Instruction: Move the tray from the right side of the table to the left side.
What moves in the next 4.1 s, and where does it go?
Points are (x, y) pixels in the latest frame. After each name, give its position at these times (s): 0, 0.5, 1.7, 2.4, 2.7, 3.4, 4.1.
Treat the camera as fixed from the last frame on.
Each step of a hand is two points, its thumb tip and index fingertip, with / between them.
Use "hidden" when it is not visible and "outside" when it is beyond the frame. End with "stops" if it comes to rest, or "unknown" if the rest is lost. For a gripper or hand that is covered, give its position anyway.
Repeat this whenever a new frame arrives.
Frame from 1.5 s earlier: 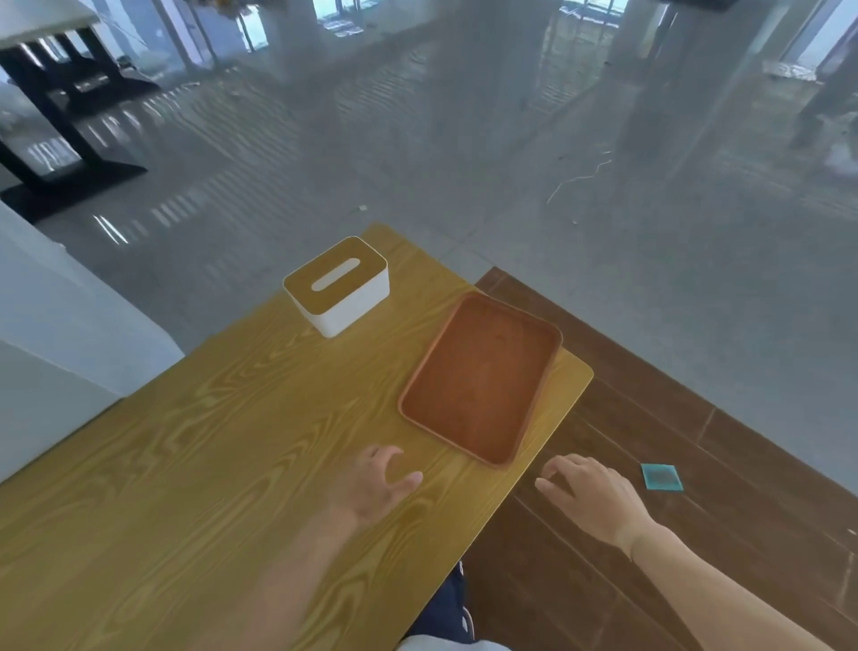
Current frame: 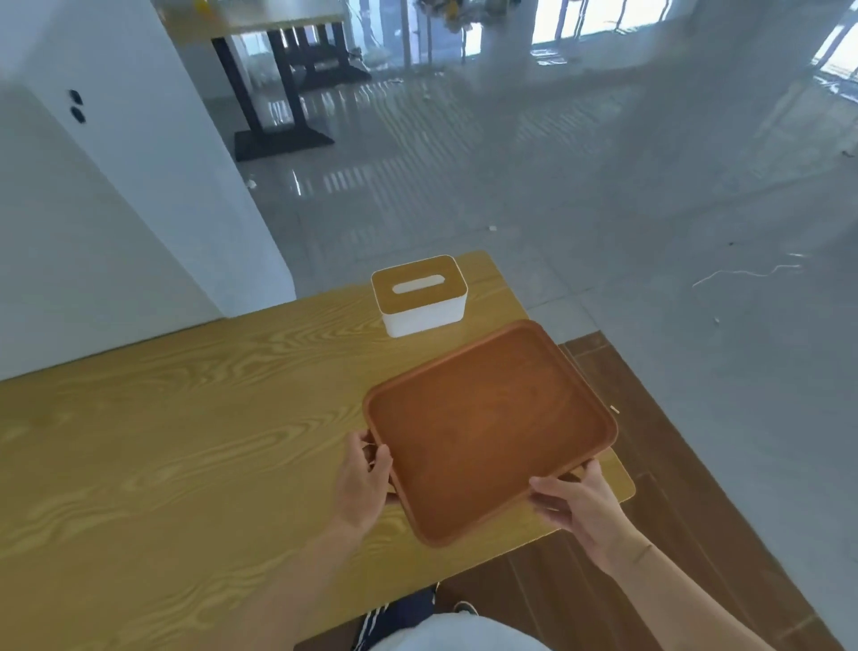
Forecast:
brown wooden tray: (488, 427) (383, 467) (54, 628) (140, 470) (153, 442) (170, 404) (163, 402)
left hand: (381, 450)/(376, 441) (285, 555)/(248, 531) outside (29, 543)/(9, 515) (51, 489)/(41, 462) (95, 426)/(89, 405) (100, 468)/(77, 436)
right hand: (526, 489)/(553, 454) (442, 512)/(457, 472) outside/(168, 633) (190, 505)/(213, 495) (196, 475)/(211, 482) (195, 442)/(200, 458) (229, 437)/(267, 392)

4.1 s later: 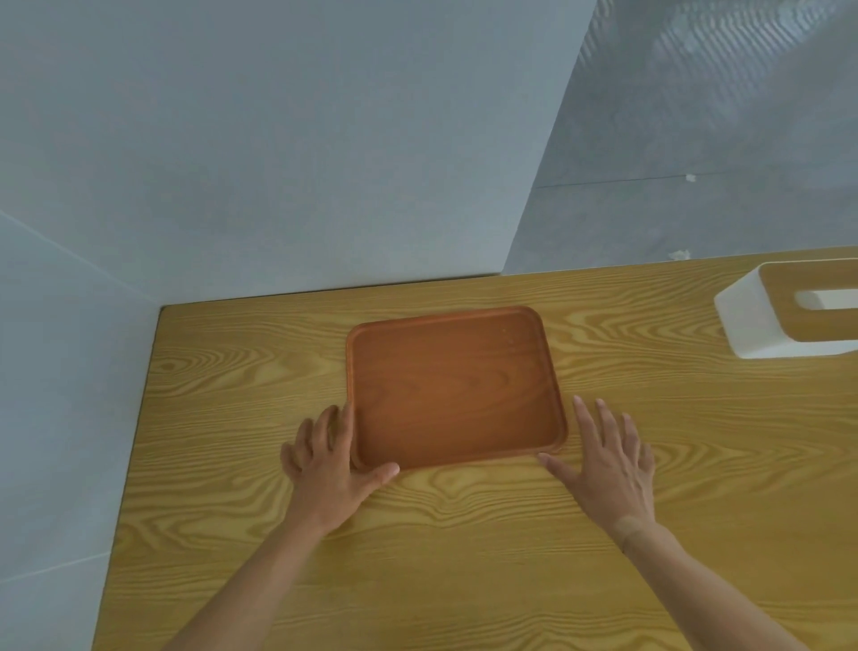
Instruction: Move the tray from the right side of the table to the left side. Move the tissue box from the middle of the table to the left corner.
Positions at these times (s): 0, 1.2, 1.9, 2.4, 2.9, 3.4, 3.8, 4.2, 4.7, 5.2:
brown wooden tray: (454, 387) (443, 340) stops
left hand: (394, 461)/(346, 402) (389, 417)/(336, 355) (390, 452)/(379, 423) (563, 626)/(547, 550) outside outside/(801, 648) (793, 567)/(751, 507) (812, 482)/(743, 413) (848, 359)/(803, 276) (802, 351)/(784, 259)
right hand: (540, 455)/(580, 401) (513, 399)/(545, 348) (529, 451)/(538, 428) outside/(721, 645) outside outside outside outside outside outside/(843, 255)

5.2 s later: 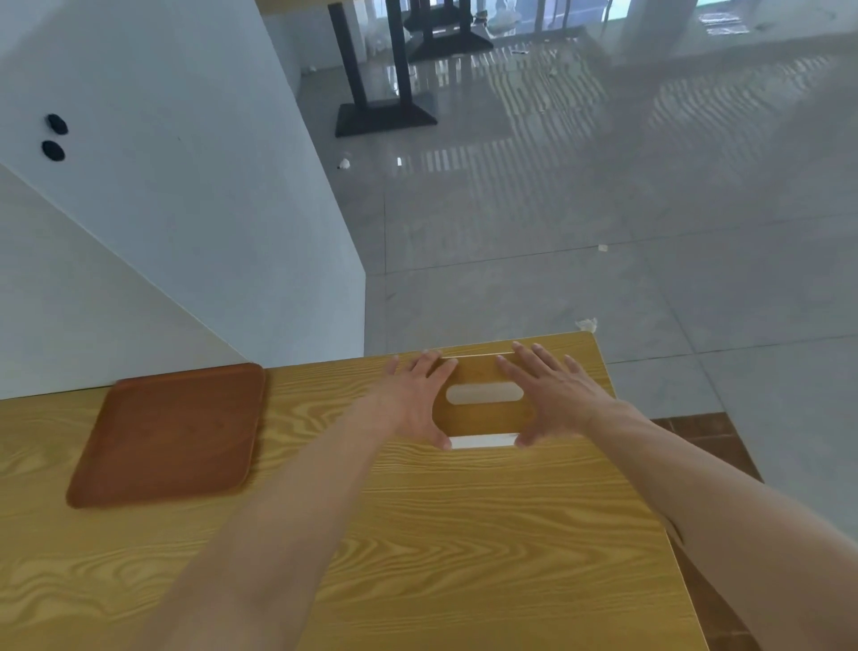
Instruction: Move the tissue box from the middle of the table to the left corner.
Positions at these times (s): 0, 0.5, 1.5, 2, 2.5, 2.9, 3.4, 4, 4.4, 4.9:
white tissue box with wooden lid: (483, 400) (490, 420) outside outside outside outside outside outside outside outside
left hand: (450, 446)/(451, 356) (452, 470)/(457, 374) outside/(229, 637) outside outside outside outside outside outside outside
right hand: (516, 443)/(500, 351) (528, 468)/(506, 369) outside/(323, 593) outside outside outside outside outside outside outside

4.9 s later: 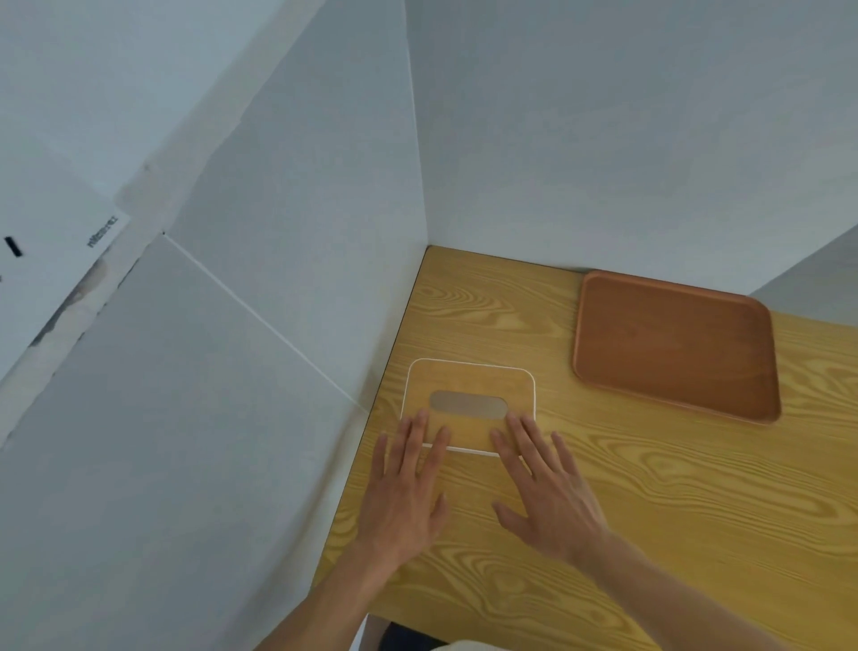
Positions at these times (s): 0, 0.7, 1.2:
white tissue box with wooden lid: (469, 407) (457, 332) (459, 287)
left hand: (444, 494)/(439, 425) (436, 385)/(433, 340) (430, 334)/(434, 290)
right hand: (494, 500)/(500, 429) (480, 408)/(478, 344) (483, 351)/(475, 296)

